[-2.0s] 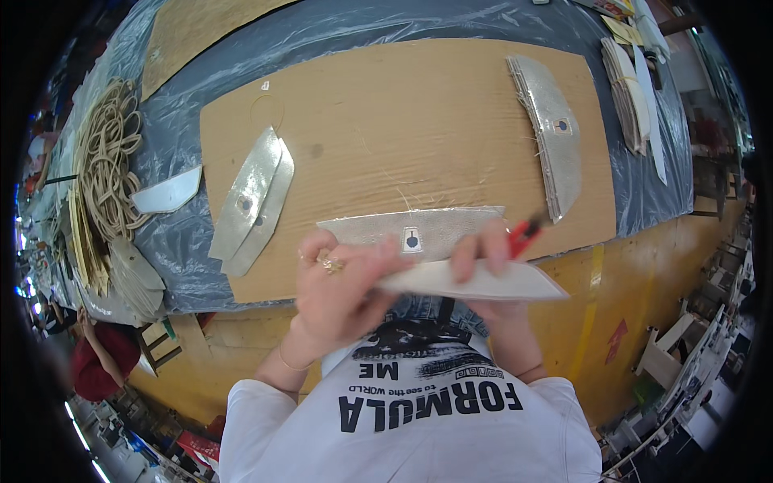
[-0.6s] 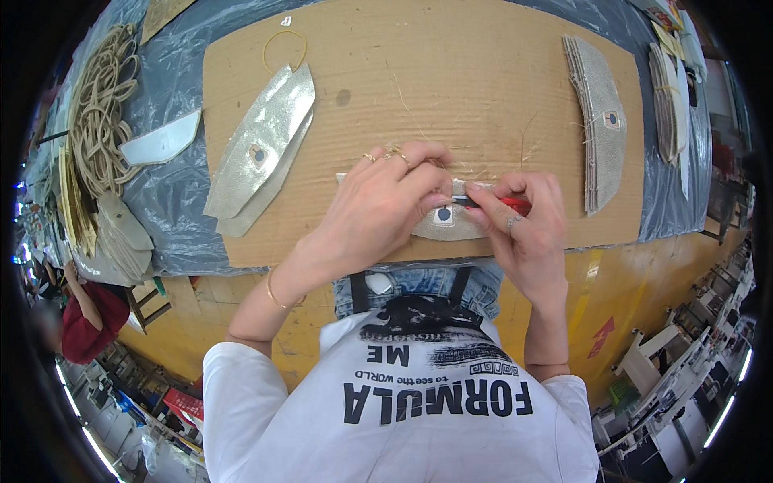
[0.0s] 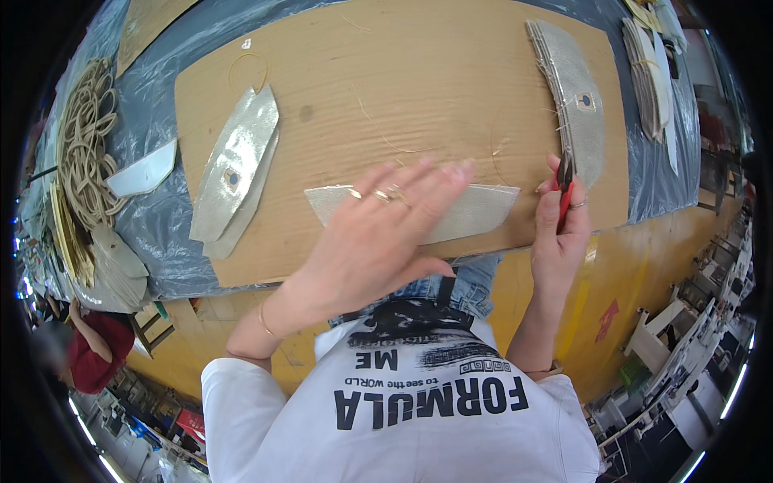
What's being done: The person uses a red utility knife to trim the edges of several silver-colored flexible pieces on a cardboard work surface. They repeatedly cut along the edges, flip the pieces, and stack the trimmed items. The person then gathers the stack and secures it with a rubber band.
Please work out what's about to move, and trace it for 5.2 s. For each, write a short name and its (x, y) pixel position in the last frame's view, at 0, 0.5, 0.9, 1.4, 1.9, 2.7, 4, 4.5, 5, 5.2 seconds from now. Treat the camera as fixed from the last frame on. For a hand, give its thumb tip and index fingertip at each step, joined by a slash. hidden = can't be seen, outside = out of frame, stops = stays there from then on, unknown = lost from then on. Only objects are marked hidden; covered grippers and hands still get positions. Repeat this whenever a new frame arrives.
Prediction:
red thread snips: (563, 191) (541, 211) (537, 207) (488, 206) (449, 220) (489, 200) (524, 250) (456, 277) (459, 212) (455, 210)
silver leather piece: (453, 213) (422, 209) (310, 137) (196, 149) (196, 149) (203, 150) (209, 185) stops
silver leather piece: hidden hidden (418, 214) (418, 214) (418, 214) (418, 214) (439, 194) (240, 134) (247, 149) (247, 149)
left hand: (434, 245)/(453, 151) (442, 234)/(449, 149) (264, 169)/(263, 149) (357, 214)/(358, 188) (405, 222)/(400, 209) (206, 158)/(183, 133) (417, 237)/(408, 225) (215, 202)/(212, 195) (403, 201)/(390, 179) (413, 210)/(401, 199)
right hand: (537, 190)/(544, 165) (507, 215)/(517, 186) (503, 219)/(516, 188) (482, 224)/(492, 172) (447, 234)/(437, 187) (475, 206)/(480, 168) (469, 236)/(492, 194) (433, 262)/(433, 231) (457, 225)/(461, 181) (454, 225)/(456, 185)

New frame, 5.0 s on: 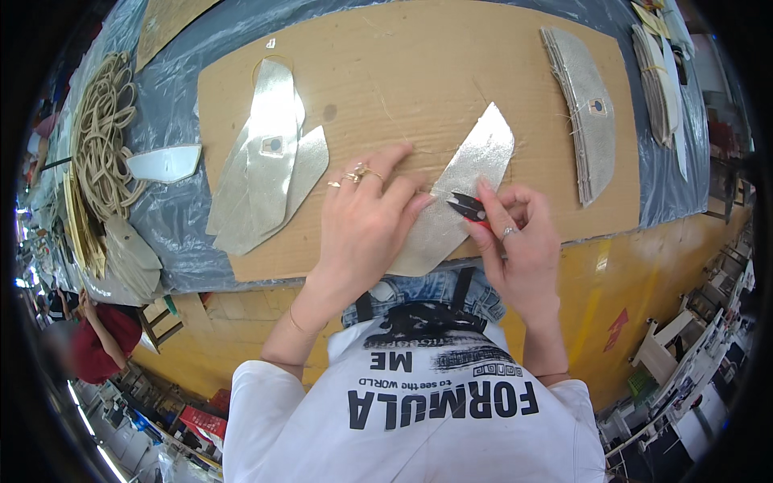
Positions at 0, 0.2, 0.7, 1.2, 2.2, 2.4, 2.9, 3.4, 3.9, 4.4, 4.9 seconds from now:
red thread snips: (476, 213) (472, 211) (471, 209) (502, 181) (538, 248) (581, 278) (514, 211) (497, 213) (499, 215) (498, 217) (541, 178)
silver leather piece: (449, 197) (449, 197) (449, 197) (439, 199) (483, 218) (494, 264) (272, 171) stops
left hand: (422, 201)/(410, 179) (432, 210)/(420, 198) (415, 198)/(407, 194) (387, 165)/(396, 171) (470, 241)/(463, 168) (458, 236)/(477, 207) (260, 177)/(225, 139) (457, 214)/(449, 202) (463, 218)/(458, 190) (465, 219)/(460, 207) (263, 164)/(212, 134)
right hand: (473, 226)/(479, 182) (471, 226)/(474, 186) (466, 226)/(472, 190) (461, 177)/(502, 126) (507, 222)/(517, 208) (527, 254)/(521, 241) (492, 220)/(505, 178) (498, 233)/(500, 191) (495, 231)/(498, 192) (495, 232)/(492, 197) (497, 183)/(543, 145)

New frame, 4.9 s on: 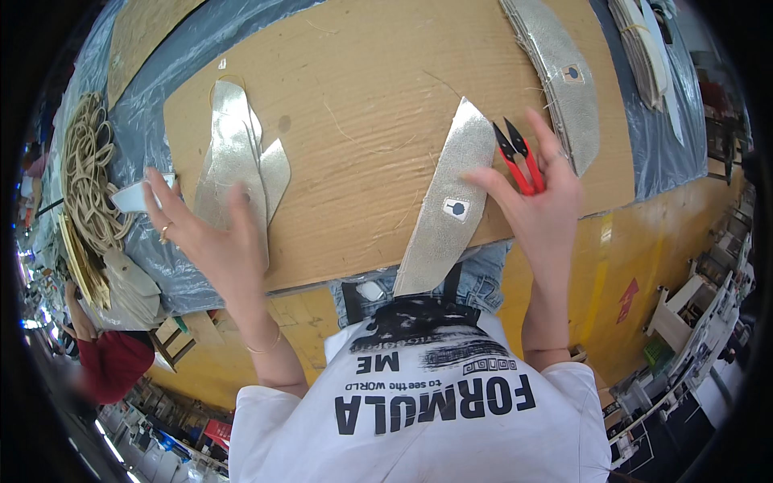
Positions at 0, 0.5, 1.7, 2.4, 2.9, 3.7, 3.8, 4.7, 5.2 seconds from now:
red thread snips: (519, 159) (514, 170) (490, 211) (469, 203) (469, 203) (486, 188) (500, 197) (475, 257) (502, 202)
silver leather piece: (451, 204) (455, 201) (234, 200) (234, 200) (234, 200) (234, 200) (234, 200) (234, 200) hidden
silver leather piece: hidden hidden (442, 206) (442, 206) (442, 206) (443, 205) (450, 205) (264, 153) (231, 185)
left hand: (231, 185)/(179, 165) (474, 253)/(432, 151) (417, 202)/(425, 178) (422, 205)/(418, 189) (428, 214)/(414, 199) (455, 252)/(400, 165) (465, 246)/(418, 160) (255, 217)/(245, 202) (417, 182)/(438, 154)
right hand: (471, 171)/(519, 123) (472, 170)/(489, 154) (468, 234)/(487, 186) (469, 223)/(474, 186) (468, 223)/(468, 187) (462, 183)/(469, 145) (470, 188)/(474, 150) (459, 235)/(459, 207) (479, 217)/(498, 178)

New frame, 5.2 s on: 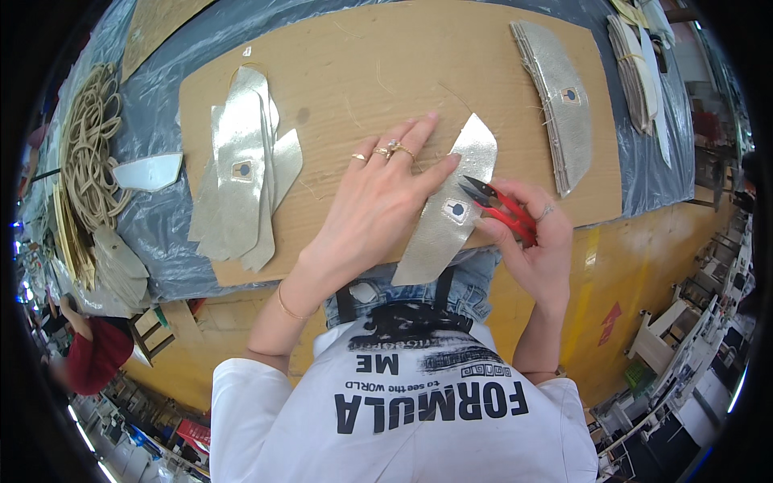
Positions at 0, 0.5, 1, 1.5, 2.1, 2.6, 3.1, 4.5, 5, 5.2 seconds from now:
red thread snips: (499, 209) (480, 204) (476, 204) (474, 198) (541, 197) (535, 214) (464, 254) (490, 216) (475, 207) (474, 207)
silver leather piece: (451, 206) (451, 206) (451, 206) (451, 206) (451, 206) (452, 196) (447, 194) (240, 170) stops
left hand: (420, 185)/(442, 160) (428, 194)/(423, 180) (427, 195)/(423, 183) (433, 196)/(433, 188) (284, 186)/(259, 154) (457, 242)/(449, 210) (429, 203)/(433, 198) (435, 193)/(435, 183) (423, 197)/(438, 184) (422, 198)/(438, 185)
right hand: (477, 222)/(496, 186) (478, 221)/(484, 188) (476, 222)/(480, 187) (467, 214)/(472, 185) (505, 189)/(525, 166) (508, 213)/(516, 187) (455, 247)/(455, 219) (490, 229)/(496, 197) (472, 221)/(479, 189) (470, 220)/(477, 188)

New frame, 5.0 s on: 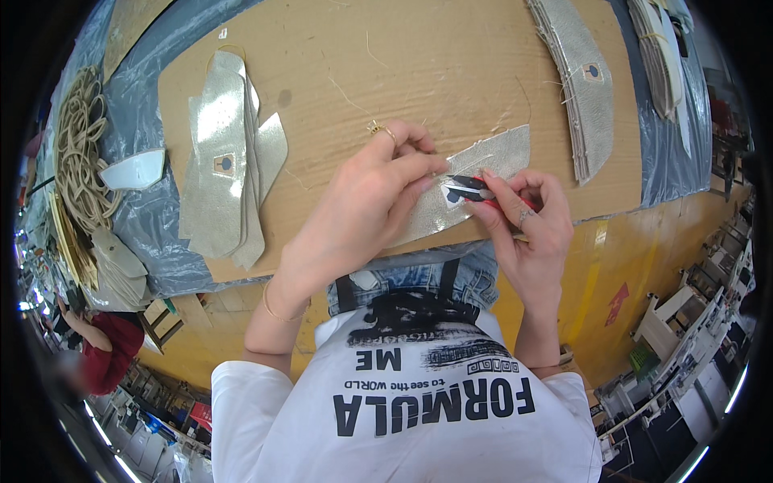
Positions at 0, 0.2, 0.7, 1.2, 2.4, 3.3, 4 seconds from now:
red thread snips: (483, 192) (482, 192) (489, 190) (573, 218) (487, 268) (473, 254) (582, 164)
silver leather piece: (452, 192) (452, 192) (452, 192) (458, 170) (440, 154) (415, 129) (221, 161)
left hand: (425, 182)/(441, 167) (424, 183)/(442, 168) (427, 183)/(441, 161) (451, 186)/(435, 134) (455, 218)/(426, 142) (431, 185)/(391, 116) (187, 166)/(187, 143)
right hand: (480, 207)/(488, 173) (478, 205)/(486, 171) (477, 200)/(486, 175) (526, 192)/(533, 172) (477, 197)/(507, 133) (473, 187)/(493, 139) (558, 136)/(565, 123)

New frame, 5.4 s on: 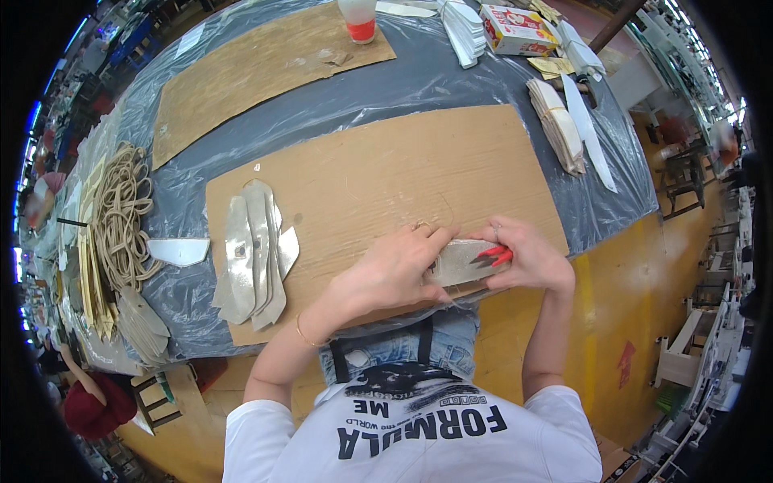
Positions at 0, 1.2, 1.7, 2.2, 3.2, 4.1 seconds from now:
red thread snips: (493, 257) (465, 268) (448, 274) (469, 268) (481, 240) (465, 228)
stack of silver leather pieces: (449, 262) (414, 245) stops
silver leather piece: (452, 260) (415, 244) (415, 244) (410, 250) (430, 241) (390, 315)
left hand: (445, 290)/(452, 213) (418, 264)/(413, 257) (409, 262)/(405, 258) (422, 266)/(405, 236) (422, 265)/(406, 244) (399, 287)/(392, 265)
right hand: (489, 278)/(468, 238) (457, 281)/(463, 248) (443, 288)/(448, 253) (458, 270)/(462, 248) (450, 240)/(460, 213) (449, 237)/(433, 228)

